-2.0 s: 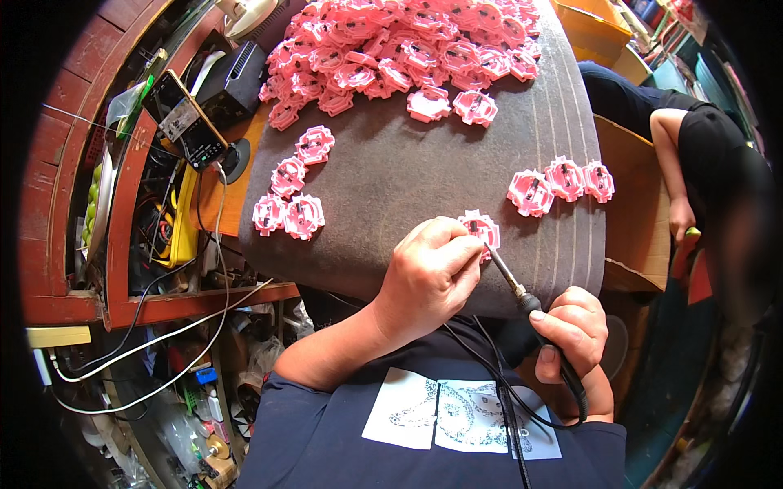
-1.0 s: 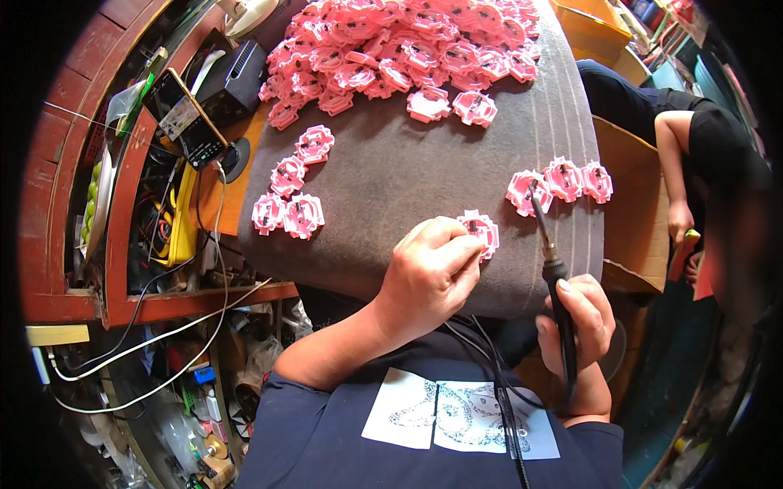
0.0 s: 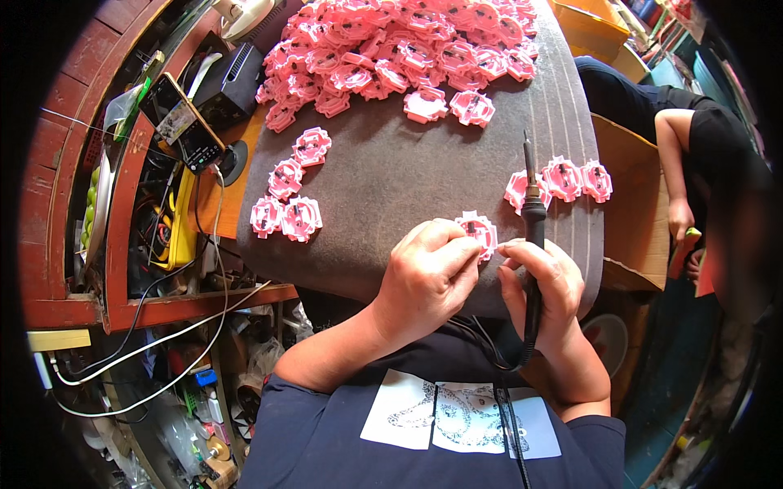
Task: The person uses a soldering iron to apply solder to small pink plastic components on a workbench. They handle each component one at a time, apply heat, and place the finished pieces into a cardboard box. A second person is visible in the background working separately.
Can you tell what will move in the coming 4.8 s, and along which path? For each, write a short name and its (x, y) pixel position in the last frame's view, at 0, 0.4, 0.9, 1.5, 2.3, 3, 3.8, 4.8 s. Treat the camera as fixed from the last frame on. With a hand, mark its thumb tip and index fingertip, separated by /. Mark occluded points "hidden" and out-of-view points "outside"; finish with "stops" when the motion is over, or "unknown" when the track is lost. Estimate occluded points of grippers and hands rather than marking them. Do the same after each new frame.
black soldering iron: (535, 216) (535, 206) (497, 192) (507, 203) (508, 207) (493, 201) (505, 229) (510, 308)
pink plastic component: (475, 235) (477, 236) (471, 237) (501, 212) stops
pink plastic component: (301, 218) (301, 218) (301, 218) (416, 225) (457, 234) stops
left hand: (475, 257)/(478, 245) (475, 256)/(482, 243) (429, 258)/(434, 234) (413, 254)/(422, 228) (446, 264)/(461, 236) (454, 263)/(462, 248) (454, 257)/(455, 249) (451, 256)/(453, 250)
right hand: (502, 268)/(506, 244) (494, 268)/(506, 230) (477, 261)/(477, 220) (473, 268)/(479, 231) (479, 261)/(477, 234) (474, 260)/(469, 228) (471, 294)/(479, 262) (510, 344)/(509, 322)

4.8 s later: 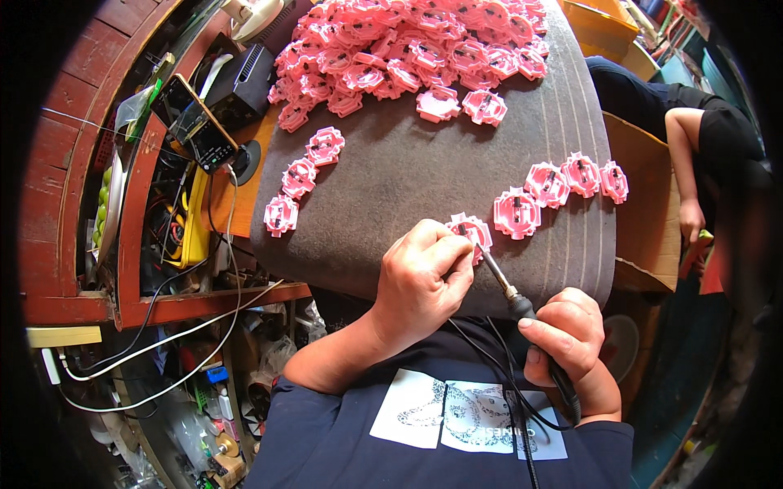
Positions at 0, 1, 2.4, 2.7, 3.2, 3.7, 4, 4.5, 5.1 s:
black soldering iron: (522, 308) (537, 299) (496, 199) (501, 201) (502, 202) (583, 177) (505, 203) (504, 204) (492, 203)
pink plastic component: (516, 213) (516, 213) (516, 213) (516, 213) (516, 213) (585, 196) stops
pink plastic component: (467, 237) (468, 238) (471, 236) (474, 238) (473, 237) (541, 199) stops
pink plastic component: (324, 145) (324, 145) (324, 145) (324, 145) (324, 145) (355, 152) (438, 216) (441, 226) (432, 224)
pink plastic component: (581, 175) (581, 175) (581, 175) (581, 175) (581, 175) (610, 161) hidden hidden hidden
left hand: (464, 255)/(466, 249) (465, 255)/(467, 250) (475, 260)/(473, 247) (478, 258)/(475, 247) (460, 248)/(459, 231) (377, 176)/(375, 166) (439, 242)/(445, 234) (438, 257)/(450, 248) (444, 256)/(451, 240)
right hand: (521, 344)/(521, 322) (529, 337)/(538, 313) (477, 271)/(476, 221) (476, 271)/(478, 225) (478, 264)/(481, 226) (537, 223)/(554, 184) (469, 258)/(476, 225) (477, 254)/(472, 225) (459, 257)/(466, 222)

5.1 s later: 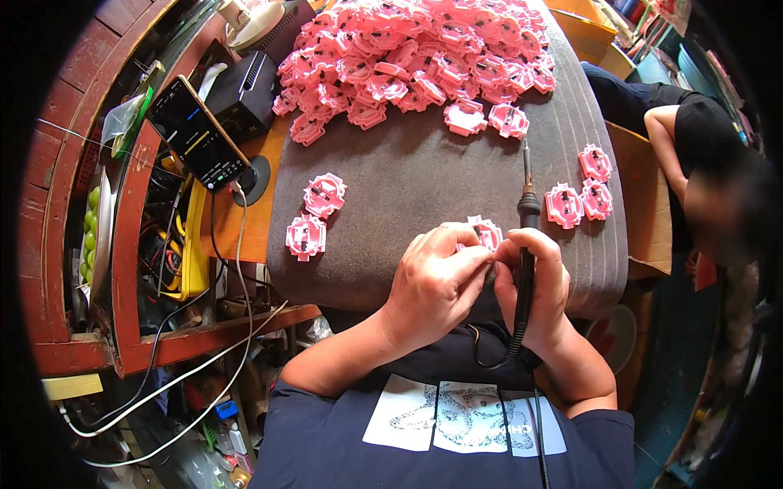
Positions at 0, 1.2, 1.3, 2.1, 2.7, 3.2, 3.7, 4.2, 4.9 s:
black soldering iron: (529, 213) (545, 256) (541, 266) (541, 305) (536, 306) (545, 303) (556, 274) (552, 271) (551, 262)
right hand: (497, 266)/(510, 232) (518, 334)/(536, 269) (534, 346)/(545, 272) (548, 347)/(545, 314) (546, 340)/(540, 315) (550, 337)/(550, 312) (539, 307)/(560, 288) (537, 310)/(551, 286) (531, 296)/(543, 277)

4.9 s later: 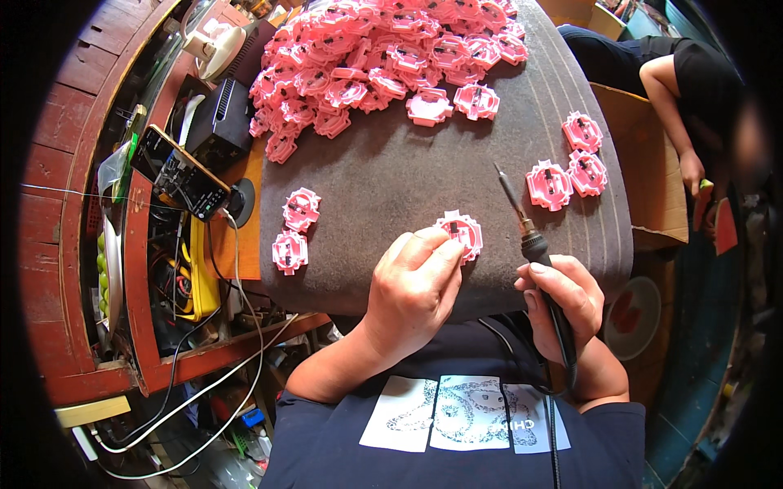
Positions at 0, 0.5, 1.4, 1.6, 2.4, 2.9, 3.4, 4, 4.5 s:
black soldering iron: (536, 251) (479, 189) (497, 203) (494, 204) (489, 207) (489, 230) (511, 239) (519, 298) (518, 241)
pink plastic component: (458, 235) (460, 238) (506, 204) stops
pink plastic component: (290, 252) (290, 252) (457, 250) (455, 252) (453, 234) stops
left hand: (455, 261)/(460, 245) (345, 250)/(337, 231) (458, 280)/(464, 244) (454, 284)/(463, 252) (460, 262)/(464, 245) stops
right hand: (520, 288)/(524, 268) (460, 260)/(457, 210) (492, 253)/(478, 226) (488, 259)/(473, 232) (477, 257)/(469, 231) (471, 281)/(461, 256) (489, 298)/(494, 260) (526, 335)/(522, 307) (498, 295)/(508, 262)

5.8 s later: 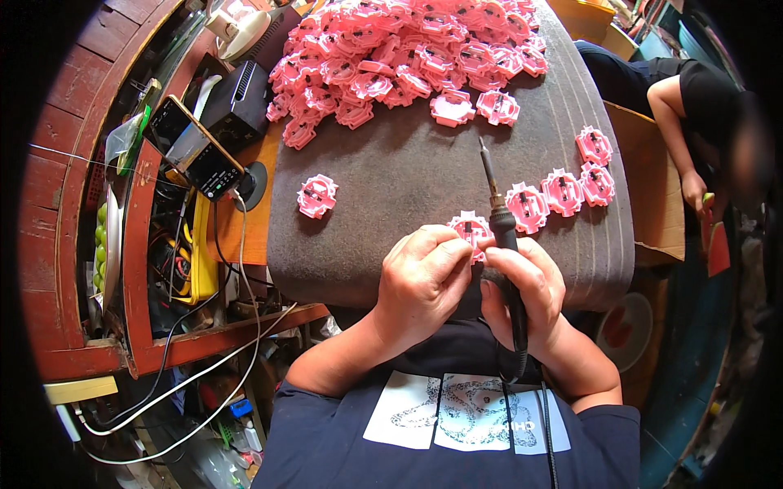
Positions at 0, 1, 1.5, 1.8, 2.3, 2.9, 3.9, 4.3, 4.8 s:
black soldering iron: (503, 225) (488, 204) (488, 206) (491, 203) (539, 252) (526, 302) (522, 306) (555, 249) (499, 186)
right hand: (486, 277)/(487, 250) (479, 264)/(470, 223) (479, 262)/(470, 225) (479, 263)/(473, 219) (531, 308)/(548, 252) (536, 335)/(536, 310) (532, 338)/(532, 315) (534, 301)/(554, 269) (483, 262)/(481, 221)

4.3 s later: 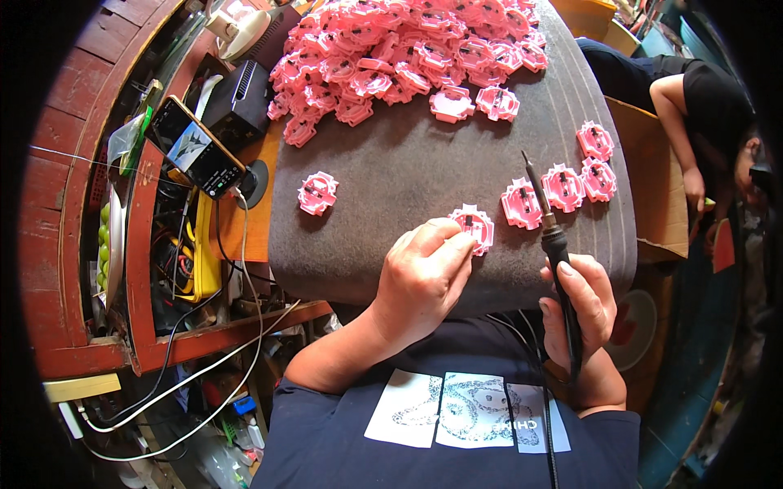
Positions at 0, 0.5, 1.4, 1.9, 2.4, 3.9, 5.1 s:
black soldering iron: (555, 244) (499, 181) (496, 181) (496, 168) (504, 198) (500, 214) (529, 251)
pink plastic component: (470, 229) (471, 230) (470, 231) (474, 221) (514, 199) stops
pink plastic component: (317, 193) (317, 193) (317, 193) (318, 194) (460, 230) stops
left hand: (466, 253)/(472, 240) (468, 253)/(474, 235) (469, 253)/(474, 233) (342, 212)/(318, 187) (464, 256)/(464, 227) (470, 246)/(472, 236) (463, 247)/(464, 240)
right hand: (534, 297)/(554, 265) (483, 258)/(481, 216) (485, 259)/(479, 218) (481, 238)/(478, 200) (480, 270)/(472, 242) (477, 271)/(474, 252) (510, 341)/(528, 264)

